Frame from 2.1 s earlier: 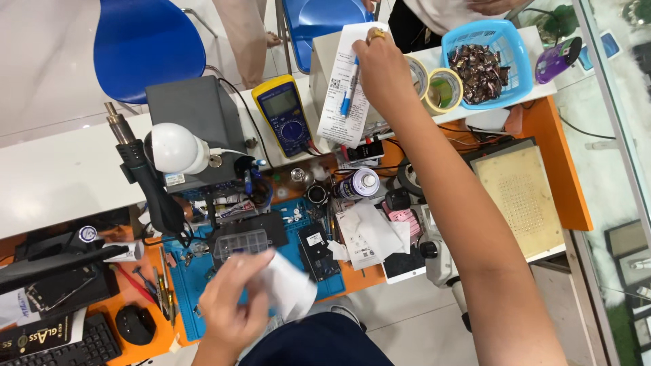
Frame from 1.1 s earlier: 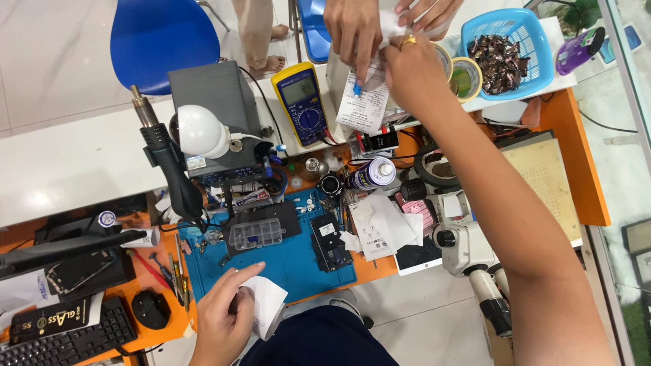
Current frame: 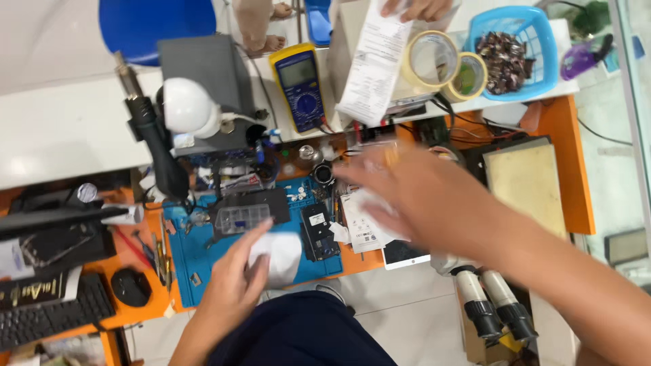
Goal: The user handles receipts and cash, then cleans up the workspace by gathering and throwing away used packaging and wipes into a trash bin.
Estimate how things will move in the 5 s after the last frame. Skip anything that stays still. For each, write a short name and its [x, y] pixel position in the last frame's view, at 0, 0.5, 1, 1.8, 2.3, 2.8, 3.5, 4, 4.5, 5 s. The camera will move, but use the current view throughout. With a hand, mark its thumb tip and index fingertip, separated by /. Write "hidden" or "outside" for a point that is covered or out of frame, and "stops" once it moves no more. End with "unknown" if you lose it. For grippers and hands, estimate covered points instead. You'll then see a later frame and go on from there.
white printed receipt: [277, 257] [362, 293] [293, 295] [290, 247] [298, 225] [304, 210] [327, 243] [358, 201] [392, 160] [444, 32]
white printed receipt: [374, 63] [374, 63] [374, 63] [374, 63] [374, 63] [374, 63] [374, 63] [374, 63] [384, 54] [359, 79]
blue and white pen: outside outside outside outside outside outside outside outside [362, 17] [322, 78]
left hand: [268, 264]/[273, 229] [312, 328]/[334, 280] [188, 288]/[193, 285] [272, 212]/[287, 195] unknown
right hand: [364, 205]/[341, 164] [402, 299]/[407, 271] [373, 304]/[386, 299] [293, 264]/[287, 258] unknown

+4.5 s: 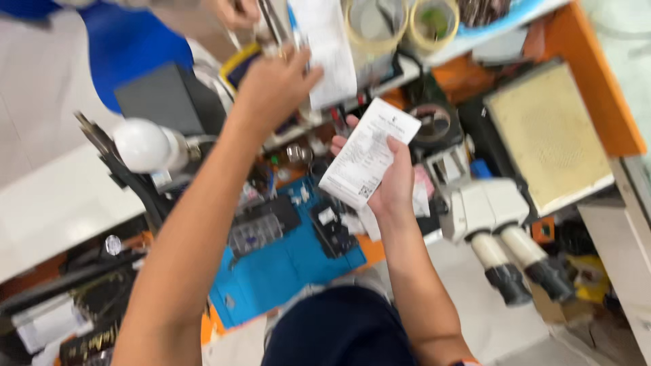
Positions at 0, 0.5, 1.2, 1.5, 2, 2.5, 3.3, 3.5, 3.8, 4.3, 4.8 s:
white printed receipt: [368, 153] [388, 8] outside hidden hidden hidden hidden hidden hidden hidden hidden
white printed receipt: [328, 53] [301, 89] [297, 140] [285, 152] [366, 191] [258, 335] outside [311, 361] [305, 351] [261, 338] [190, 358]
blue and white pen: [295, 25] [266, 99] [246, 163] [231, 234] [204, 363] [128, 333] [180, 268] [168, 272] [169, 294] stops
curled receipt with QR code: [151, 262] [151, 262] [151, 262] [151, 262] [151, 262] [151, 262] [151, 262] [151, 262] [162, 261] [160, 297] [161, 365]
left hand: [306, 73]/[311, 78] [266, 113]/[283, 108] [255, 160]/[258, 150] [257, 179]/[260, 171] [252, 352]/[259, 347] [146, 322]/[163, 327] [182, 270]/[185, 268] [183, 275]/[170, 271] [167, 262]/[144, 263] [159, 301]/[150, 290] outside/[126, 358]
right hand: [389, 138]/[371, 124] outside outside [323, 137]/[301, 149] [362, 231]/[366, 204] [267, 358]/[272, 354] outside outside [307, 365]/[314, 344] [271, 344]/[268, 322] [182, 347]/[183, 324]

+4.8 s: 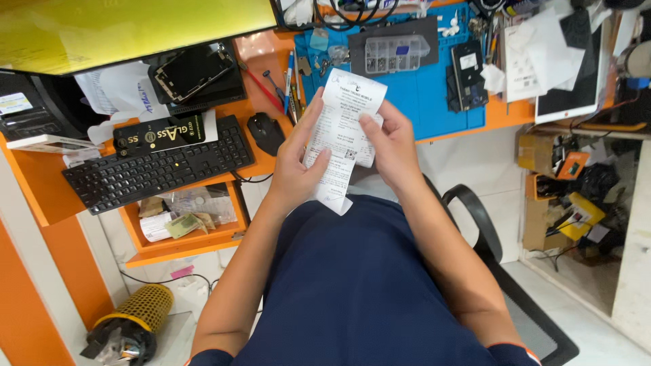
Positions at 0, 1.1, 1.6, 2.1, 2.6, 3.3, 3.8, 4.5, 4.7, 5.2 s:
white printed receipt: [364, 137] [424, 156] [403, 177] [353, 217] [300, 218] [348, 213] [375, 217] [352, 191] [398, 184] [446, 177]
curled receipt with QR code: [341, 132] [278, 72] [276, 56] stops
left hand: [328, 151]/[323, 102] [273, 76]/[253, 61] [391, 172]/[385, 158] [327, 228]/[314, 213] [312, 237]/[299, 217] [335, 233]/[329, 217] [311, 237]/[308, 218] [354, 191]/[348, 176] [401, 180]/[393, 165] [445, 180]/[445, 167]
right hand: [361, 122]/[361, 98] [446, 143]/[445, 116] [421, 179]/[402, 145] [375, 215]/[359, 186] [373, 211]/[364, 199] [372, 198]/[360, 182] [368, 236]/[385, 191] [469, 173]/[467, 158] [504, 143]/[505, 132] [480, 126]/[481, 113]

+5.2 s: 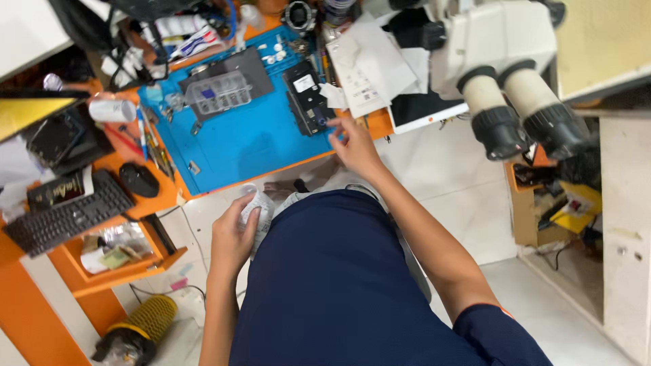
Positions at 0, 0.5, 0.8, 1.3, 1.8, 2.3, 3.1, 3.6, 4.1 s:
white printed receipt: [257, 211] [255, 225] [243, 237] [246, 243] [251, 238] [257, 232] [255, 232] [254, 231] [250, 215]
white wipe sheet: [384, 61] [377, 53] [371, 53] [370, 52] [363, 67] stops
left hand: [255, 215]/[255, 202] [252, 225]/[251, 212] [246, 239]/[244, 227] [246, 246]/[243, 234] [249, 239]/[247, 228] [254, 235]/[251, 225] [253, 235]/[250, 224] [253, 234]/[249, 223] [248, 221]/[243, 213]
right hand: [332, 142]/[329, 129] [347, 125]/[368, 88] [380, 62]/[399, 38] [403, 63]/[425, 36] [414, 76]/[422, 48] [411, 88]/[414, 68] [412, 65]/[422, 40] [416, 60]/[427, 33] [365, 117]/[367, 98]

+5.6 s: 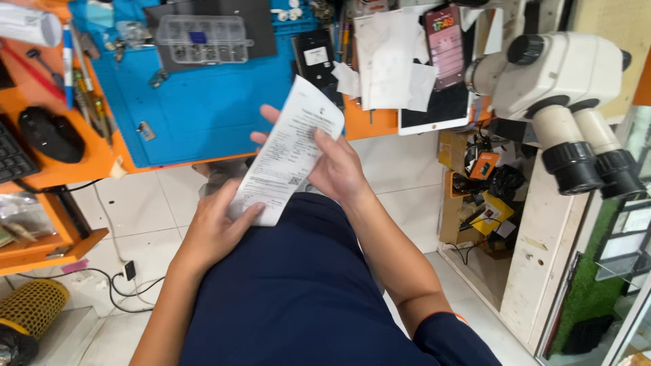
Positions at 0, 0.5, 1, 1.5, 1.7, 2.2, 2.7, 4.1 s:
white printed receipt: [288, 153] [279, 156] [260, 145] [129, 191] [129, 222] [148, 209] [157, 229] [43, 199]
curled receipt with QR code: [29, 26] [29, 26] [29, 26] [29, 26] [29, 26] [29, 26] [20, 9] outside
left hand: [261, 209]/[256, 190] [258, 210]/[251, 191] [216, 219]/[211, 207] [98, 276]/[95, 262] [56, 276]/[55, 265] [36, 212]/[44, 199] [43, 20]/outside outside
right hand: [316, 139]/[293, 95] [297, 131]/[261, 104] [300, 110]/[244, 100] [144, 203]/[111, 195] [150, 231]/[113, 224] [147, 226]/[141, 217] [148, 245]/[143, 212] [1, 201]/[15, 163]

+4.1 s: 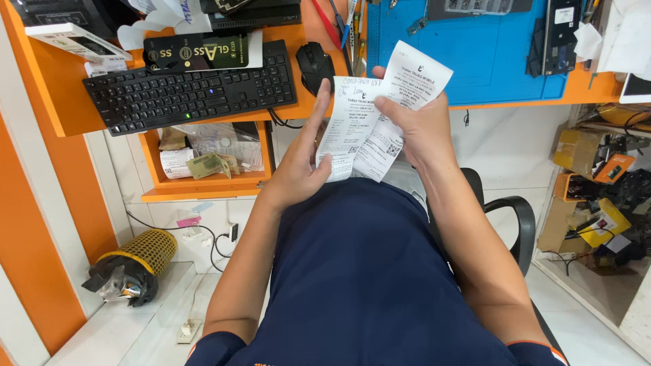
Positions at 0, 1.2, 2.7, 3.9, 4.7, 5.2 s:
white printed receipt: [401, 107] [429, 150] [397, 128] [249, 138] [259, 121] [296, 144]
curled receipt with QR code: [348, 124] outside outside outside hidden hidden
stack of signed receipts: [176, 164] [176, 164] [179, 165] [194, 173] [191, 179] [187, 182]
left hand: [330, 153]/[330, 98] [325, 8]/outside [178, 178]/[160, 161] [185, 183]/[150, 197] [190, 203]/[139, 230] [195, 198]/[165, 196]
right hand: [374, 103]/[382, 75] [450, 132]/[413, 110] [394, 134]/[392, 110] [244, 171]/[235, 139] [243, 161]/[236, 129] [294, 156]/[284, 155]

